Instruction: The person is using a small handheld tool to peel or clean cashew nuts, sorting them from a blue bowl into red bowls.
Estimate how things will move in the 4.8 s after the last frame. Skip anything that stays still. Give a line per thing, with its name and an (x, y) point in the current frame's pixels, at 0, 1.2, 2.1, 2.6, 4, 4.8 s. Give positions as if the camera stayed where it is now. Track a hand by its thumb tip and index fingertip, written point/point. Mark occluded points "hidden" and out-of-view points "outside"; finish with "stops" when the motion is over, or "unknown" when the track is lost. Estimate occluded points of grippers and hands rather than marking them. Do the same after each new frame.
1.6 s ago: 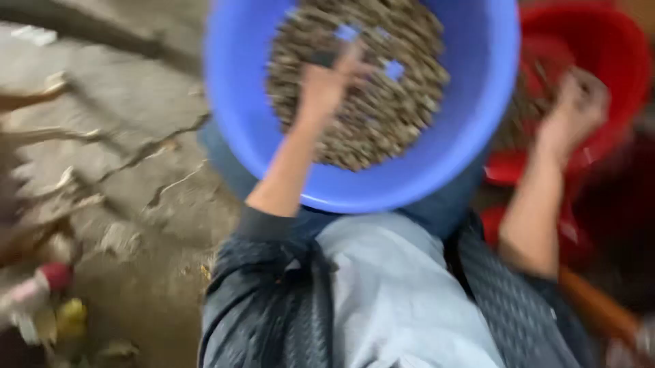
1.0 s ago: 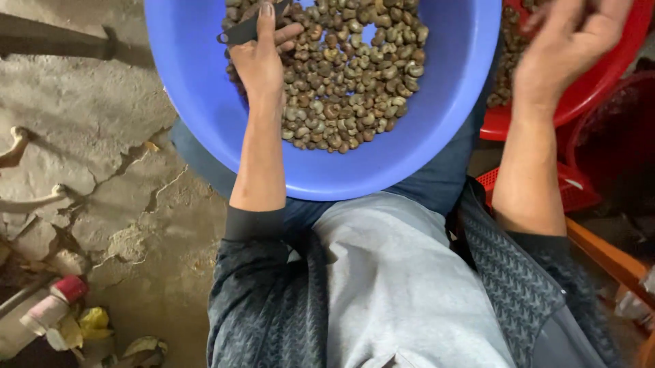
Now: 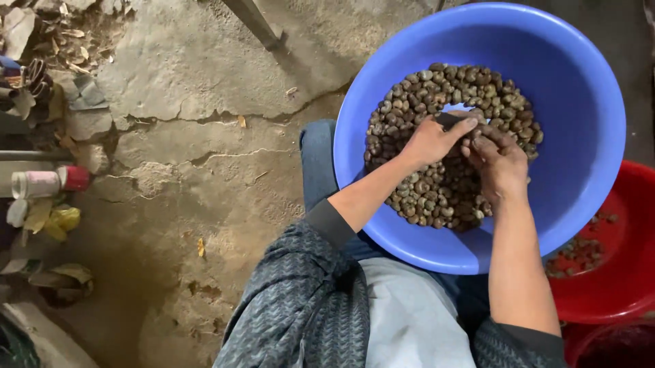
small dark peeling knife: (450, 122) (445, 124) (443, 123) (447, 123) (419, 102) (423, 100)
left hand: (469, 116)/(473, 116) (469, 124)/(470, 126) (474, 121)/(473, 127) (475, 127)/(478, 126) (438, 103)/(444, 104) (447, 97)/(443, 91)
right hand: (477, 138)/(482, 131) (479, 142)/(483, 134) (480, 139)/(480, 133) (487, 141)/(482, 144) (613, 247)/(628, 243) (439, 160)/(441, 144)

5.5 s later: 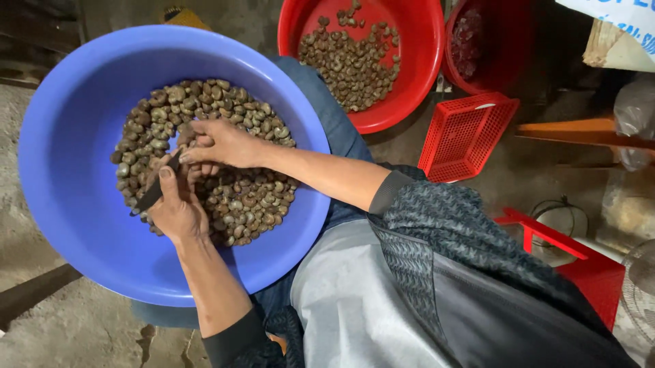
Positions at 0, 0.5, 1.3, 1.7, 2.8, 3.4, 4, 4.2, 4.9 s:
small dark peeling knife: (158, 186) (159, 185) (158, 189) (160, 190) (130, 201) (123, 198) (129, 185) (135, 180) (149, 173)
handful of cashew nuts: (188, 144) (191, 147) (192, 152) (193, 155) (361, 44) hidden hidden hidden hidden
left hand: (164, 172)/(165, 161) (166, 169)/(166, 159) (163, 172)/(164, 165) (164, 169)/(176, 171) (133, 184)/(140, 174) (109, 182)/(122, 170) (124, 164)/(141, 156) (129, 167)/(141, 155) (145, 160)/(153, 146)
right hand: (185, 158)/(186, 139) (189, 159)/(182, 139) (190, 165)/(189, 142) (196, 165)/(183, 139) (355, 53)/(356, 38) (204, 193)/(182, 195) (215, 170)/(206, 160) (218, 168)/(204, 159) (181, 136)/(184, 125)

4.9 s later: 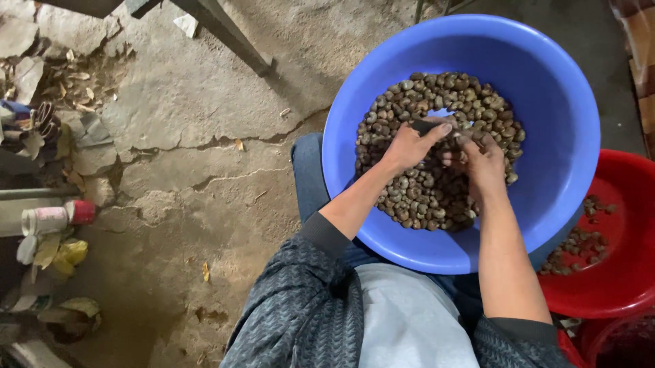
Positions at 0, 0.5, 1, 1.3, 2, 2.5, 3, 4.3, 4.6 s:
left hand: (445, 124)/(449, 121) (446, 125)/(451, 123) (449, 125)/(454, 123) (447, 121)/(453, 121) (450, 129)/(458, 124) (450, 127)/(457, 124) (453, 130)/(460, 126) (428, 126)/(427, 139) (432, 122)/(434, 135)
right hand: (462, 138)/(467, 135) (468, 133)/(465, 130) (467, 134)/(465, 129) (464, 137)/(464, 134) (470, 137)/(467, 135) (469, 138)/(468, 138) (459, 141)/(469, 140) (613, 226)/(612, 237) (440, 159)/(445, 150)

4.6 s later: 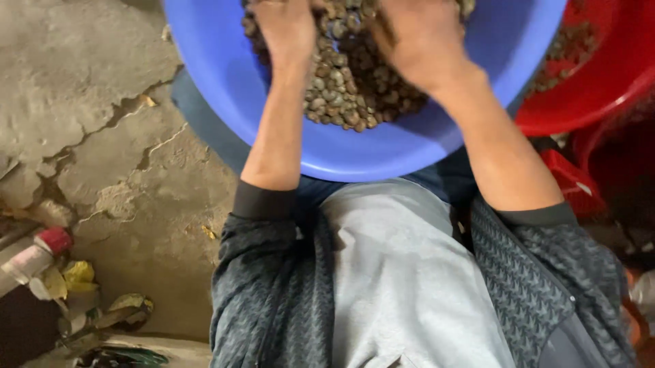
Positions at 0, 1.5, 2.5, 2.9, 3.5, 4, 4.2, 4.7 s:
left hand: outside/(342, 4) outside outside outside outside outside outside outside
right hand: (363, 38)/(365, 22) outside outside (385, 2)/outside outside outside outside outside

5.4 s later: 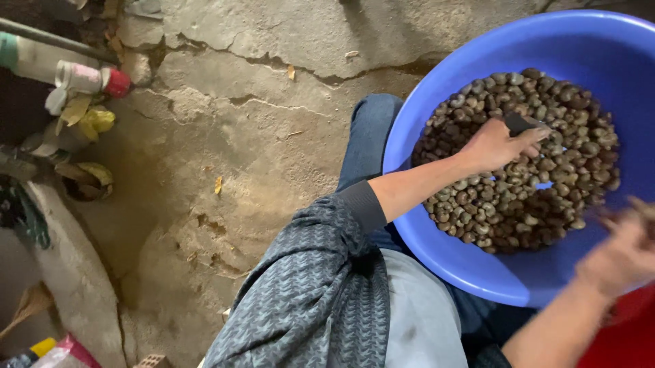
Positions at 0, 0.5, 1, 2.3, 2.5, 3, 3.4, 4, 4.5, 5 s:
small dark peeling knife: (522, 125) (518, 122) (516, 120) (529, 144) (528, 142) (529, 138) (519, 142) (504, 135) (513, 144) (538, 155)
handful of cashew nuts: hidden hidden hidden (553, 167) (552, 168) (561, 166) (549, 169) (535, 165) (540, 172) (543, 171)
left hand: (540, 136)/(543, 138) (534, 135)/(541, 134) (530, 128)/(540, 126) (545, 159)/(554, 157) (547, 157)/(554, 157) (549, 152)/(560, 152) (544, 159)/(545, 152) (532, 144)/(528, 141) (540, 153)/(519, 156) (568, 163)/(542, 171)

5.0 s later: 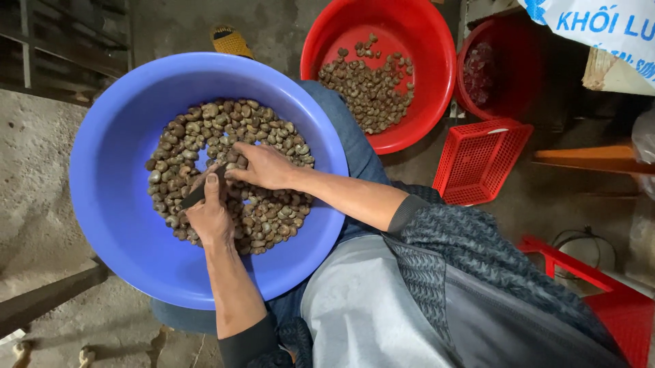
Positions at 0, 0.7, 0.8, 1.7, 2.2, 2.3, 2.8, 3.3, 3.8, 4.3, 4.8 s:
small dark peeling knife: (201, 190) (174, 195) (172, 196) (174, 184) (181, 180) (184, 177) (189, 177) (182, 180) (182, 180) (184, 179) (193, 175)
handful of cashew nuts: (232, 163) (336, 56) (348, 62) hidden hidden hidden hidden hidden hidden hidden hidden
left hand: (208, 169)/(222, 179) (179, 179)/(189, 173) (174, 179)/(176, 171) (175, 168)/(190, 165) (180, 169)/(193, 157) (187, 167)/(193, 153) (193, 165)/(201, 156) (181, 165)/(196, 156) (184, 168)/(190, 157) (188, 164)/(193, 156) (196, 162)/(203, 153)
right hand: (234, 169)/(235, 151) (329, 65)/(330, 54) (345, 71)/(348, 59) (244, 152)/(234, 147) (217, 144)/(215, 139) (212, 153)/(209, 142) (214, 156)/(208, 144) (212, 159)/(207, 147) (214, 161)/(209, 149) stops

